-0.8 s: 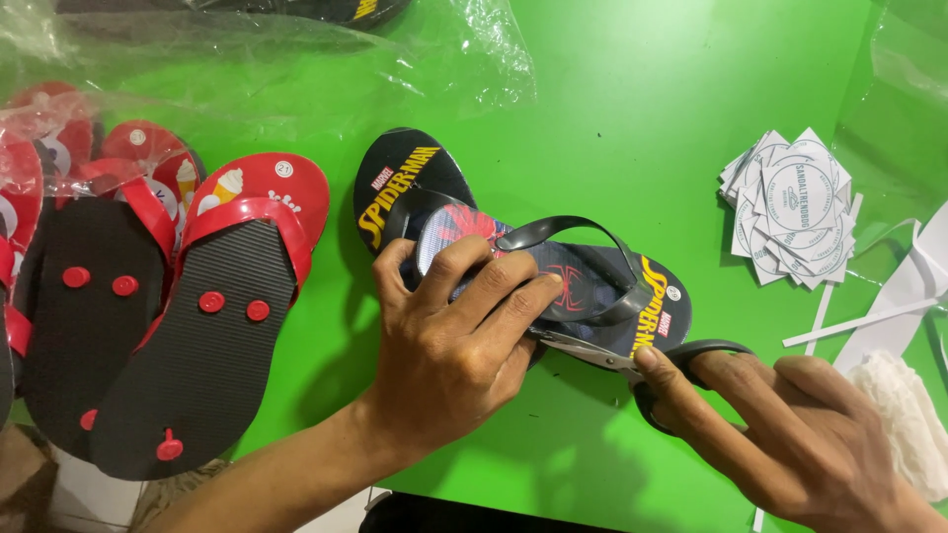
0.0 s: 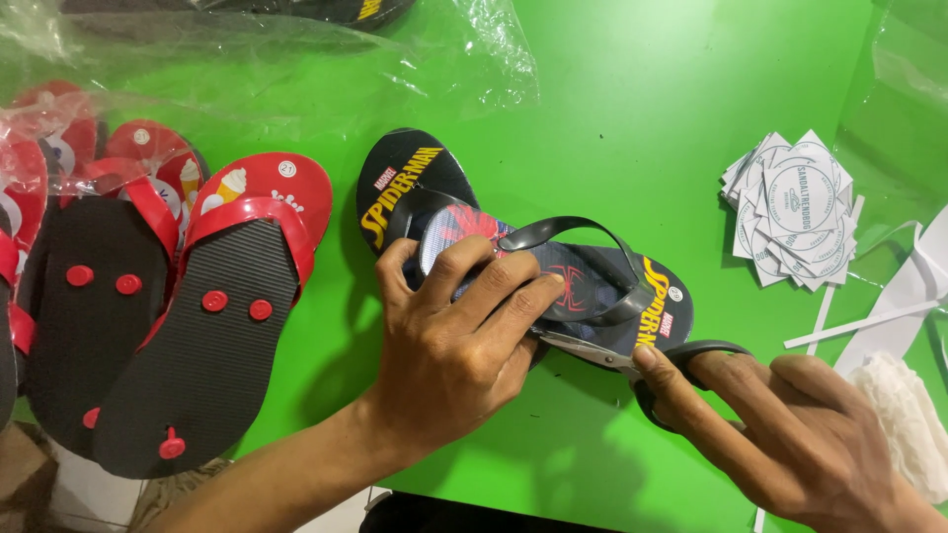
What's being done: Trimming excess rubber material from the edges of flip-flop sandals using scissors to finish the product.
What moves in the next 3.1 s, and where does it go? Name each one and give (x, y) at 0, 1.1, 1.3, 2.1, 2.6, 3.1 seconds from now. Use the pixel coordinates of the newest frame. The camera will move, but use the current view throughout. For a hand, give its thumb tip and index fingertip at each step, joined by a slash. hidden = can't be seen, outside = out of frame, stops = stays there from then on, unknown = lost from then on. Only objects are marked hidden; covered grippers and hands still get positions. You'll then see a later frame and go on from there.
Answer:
right hand: (666, 388)/(650, 345) (664, 381)/(645, 345) (667, 381)/(648, 344) (654, 386)/(640, 344) (646, 385)/(637, 343) (647, 383)/(638, 341)

